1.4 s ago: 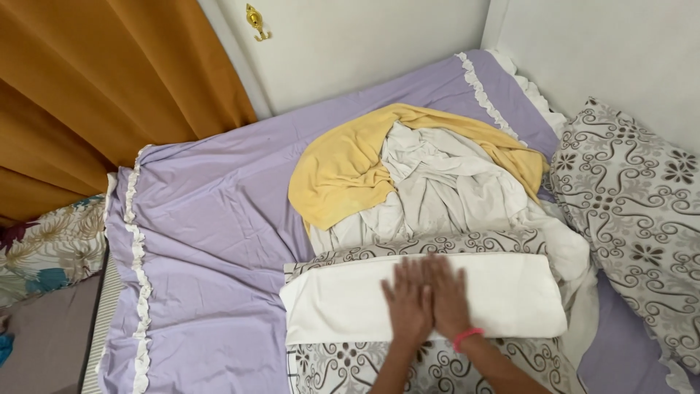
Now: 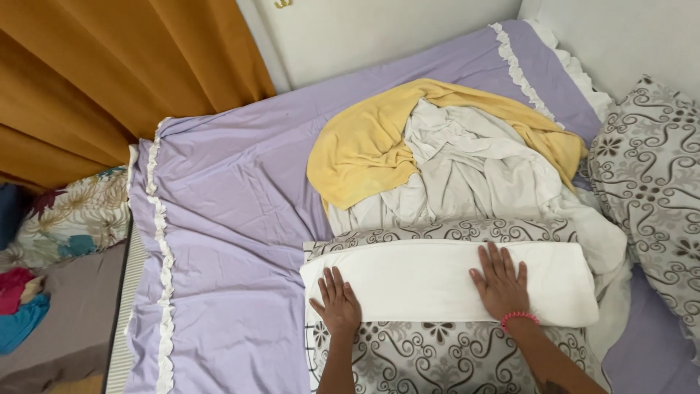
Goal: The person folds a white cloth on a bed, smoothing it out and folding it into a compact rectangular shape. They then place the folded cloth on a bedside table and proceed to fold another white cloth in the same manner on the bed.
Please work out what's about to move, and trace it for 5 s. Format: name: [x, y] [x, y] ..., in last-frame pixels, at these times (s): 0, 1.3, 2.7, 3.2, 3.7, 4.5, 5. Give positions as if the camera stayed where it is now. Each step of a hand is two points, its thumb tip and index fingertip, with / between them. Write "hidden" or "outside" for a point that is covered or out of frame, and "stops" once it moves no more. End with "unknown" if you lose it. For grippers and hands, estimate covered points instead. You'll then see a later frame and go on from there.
white cloth: [448, 282] [448, 282] [448, 282] [441, 288] [411, 282] [402, 275] [404, 274]
left hand: [347, 283]/[334, 266] [439, 278]/[424, 253] [443, 288]/[433, 262] [538, 338]/[516, 291] [478, 275]/[465, 259] [450, 275]/[428, 258] [448, 274]/[431, 258]
right hand: [472, 272]/[482, 246] [482, 280]/[498, 254] [530, 281]/[547, 271] [547, 288]/[572, 278] [482, 275]/[486, 256] [474, 285]/[478, 260] [473, 287]/[477, 263]

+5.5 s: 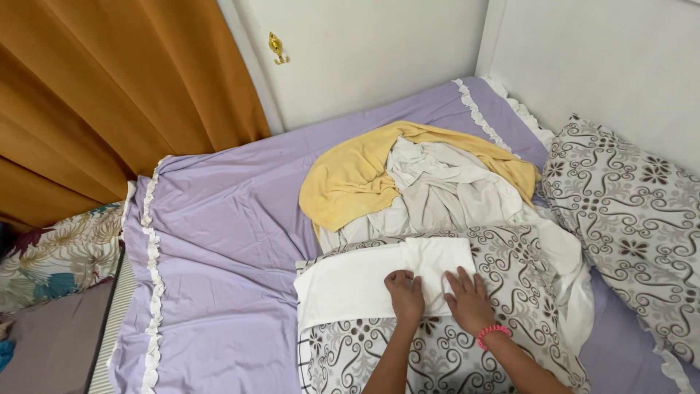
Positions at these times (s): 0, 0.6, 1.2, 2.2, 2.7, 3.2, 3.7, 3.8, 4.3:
white cloth: [385, 279] [381, 284] [378, 283] [413, 285] [408, 290] [410, 291] [405, 293] [403, 294] [396, 298]
left hand: [418, 279]/[412, 277] [407, 272]/[400, 269] [392, 276]/[380, 278] [438, 285]/[433, 282] [430, 277]/[413, 268] [427, 281]/[413, 265] [428, 289]/[426, 265] [422, 288]/[420, 267] [417, 295]/[406, 266]
right hand: [446, 296]/[448, 273] [440, 287]/[446, 266] [447, 277]/[452, 268] [464, 292]/[471, 269] [465, 298]/[469, 277] [456, 297]/[462, 274] [453, 297]/[454, 273] [458, 293]/[462, 272] [444, 286]/[448, 262]

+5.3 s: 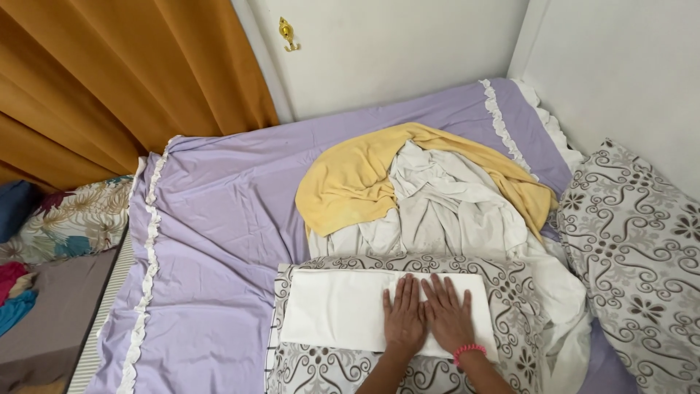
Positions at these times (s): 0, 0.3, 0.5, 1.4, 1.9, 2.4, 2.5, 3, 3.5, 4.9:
left hand: [425, 303]/[415, 278] [426, 303]/[416, 278] [438, 297]/[425, 272] [410, 295]/[401, 270] [421, 295]/[413, 270] [429, 303]/[422, 278] [421, 300]/[414, 276] [414, 299]/[406, 273] [423, 289]/[417, 264] [449, 339]/[427, 289]
right hand: [427, 303]/[426, 278] [456, 298]/[467, 277] [442, 307]/[450, 282] [442, 303]/[451, 278] [440, 305]/[444, 281] [436, 311]/[439, 286] [447, 307]/[452, 283] [425, 301]/[427, 276] [425, 305]/[430, 275] [444, 287]/[462, 256]

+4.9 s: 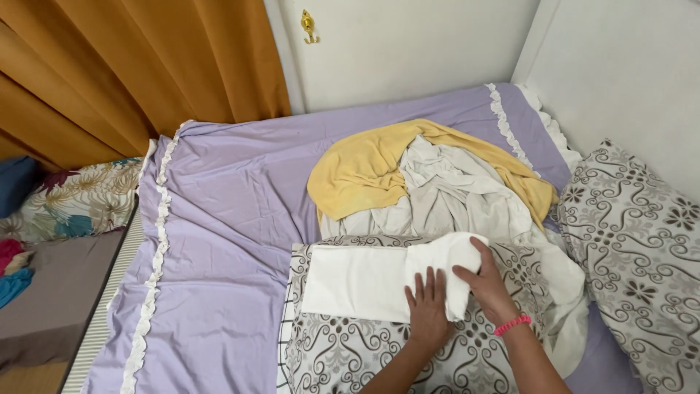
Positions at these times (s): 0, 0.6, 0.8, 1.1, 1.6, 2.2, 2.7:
white cloth: [392, 281] [400, 286] [402, 285] [399, 282] [393, 283] [404, 293] [404, 293]
left hand: [458, 320]/[438, 272] [473, 310]/[454, 271] [419, 265]/[419, 265] [393, 267]/[394, 266] [357, 265]/[354, 266] [412, 279]/[411, 262] [396, 278]/[386, 256]
right hand: [455, 269]/[472, 240] [476, 256]/[488, 245] [433, 270]/[450, 244] [420, 280]/[424, 252] [408, 291]/[421, 264] [408, 299]/[414, 270] [405, 287]/[415, 261]

